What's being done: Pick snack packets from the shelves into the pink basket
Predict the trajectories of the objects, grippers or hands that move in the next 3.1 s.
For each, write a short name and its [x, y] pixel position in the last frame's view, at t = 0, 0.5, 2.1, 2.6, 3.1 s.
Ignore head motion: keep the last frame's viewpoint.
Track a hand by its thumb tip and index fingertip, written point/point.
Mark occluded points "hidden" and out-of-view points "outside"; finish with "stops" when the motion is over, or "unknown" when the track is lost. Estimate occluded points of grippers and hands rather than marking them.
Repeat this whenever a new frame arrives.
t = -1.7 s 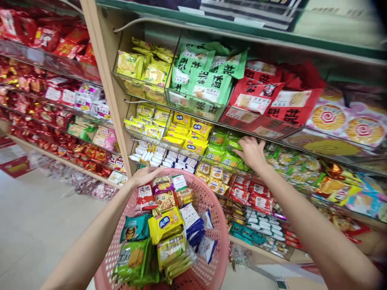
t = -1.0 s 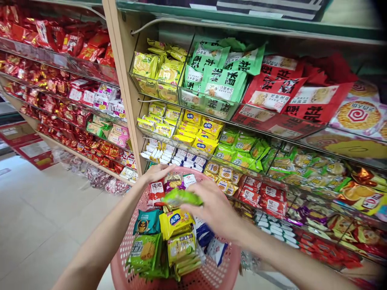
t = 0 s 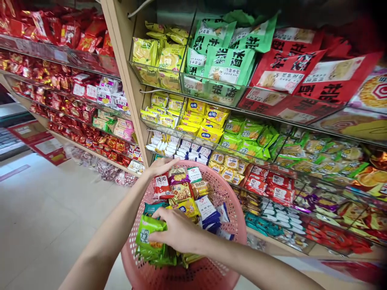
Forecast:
pink plastic basket: [184, 230] [183, 227] hidden [217, 203] [230, 229]
green cracker packet: [151, 234] [147, 242] hidden hidden hidden
right hand: [149, 240]/[153, 220] [142, 250]/[149, 236] unknown

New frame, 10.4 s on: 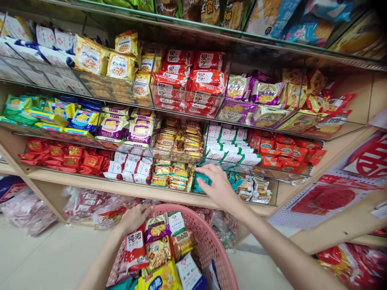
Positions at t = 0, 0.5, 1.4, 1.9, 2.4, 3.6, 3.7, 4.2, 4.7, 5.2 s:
pink plastic basket: [171, 264] [170, 274] [170, 287] [172, 279] [173, 274] [171, 280] [170, 278] [169, 284] [167, 263] [168, 245]
small gold and brown snack packet: [193, 144] [193, 144] [192, 146] [193, 145] [193, 144] [181, 242] [181, 243] [180, 239] stops
right hand: [200, 179]/[193, 172] [195, 149]/[193, 145] [192, 149]/[190, 144] [192, 148]/[189, 143] [193, 145]/[189, 140] [183, 243]/[178, 236] [183, 241]/[179, 235] [182, 242]/[177, 235] [186, 262]/[178, 236] [229, 146]/[226, 138]

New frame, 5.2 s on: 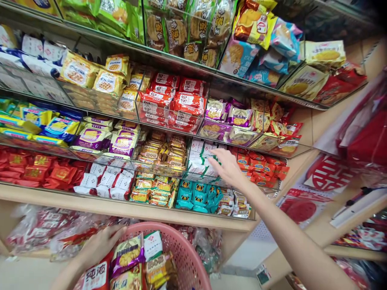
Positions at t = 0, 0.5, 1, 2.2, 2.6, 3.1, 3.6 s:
pink plastic basket: [142, 275] [142, 270] [141, 276] [142, 278] [141, 278] outside outside
white snack packet with green edges: [221, 149] [215, 149] [210, 150] [211, 149] [213, 148] [216, 151] [220, 160]
right hand: [209, 162]/[206, 154] [209, 150]/[207, 143] [209, 152]/[208, 143] [208, 149]/[210, 145] [211, 147]/[213, 144] [211, 152]/[214, 148] [220, 166]/[219, 156]

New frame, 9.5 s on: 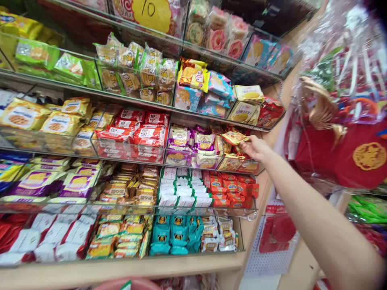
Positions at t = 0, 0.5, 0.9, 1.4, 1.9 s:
pale yellow and red biscuit packet: [235, 138] [227, 240] outside outside outside
right hand: [251, 132]/[247, 136] [232, 225]/[230, 227] outside outside outside

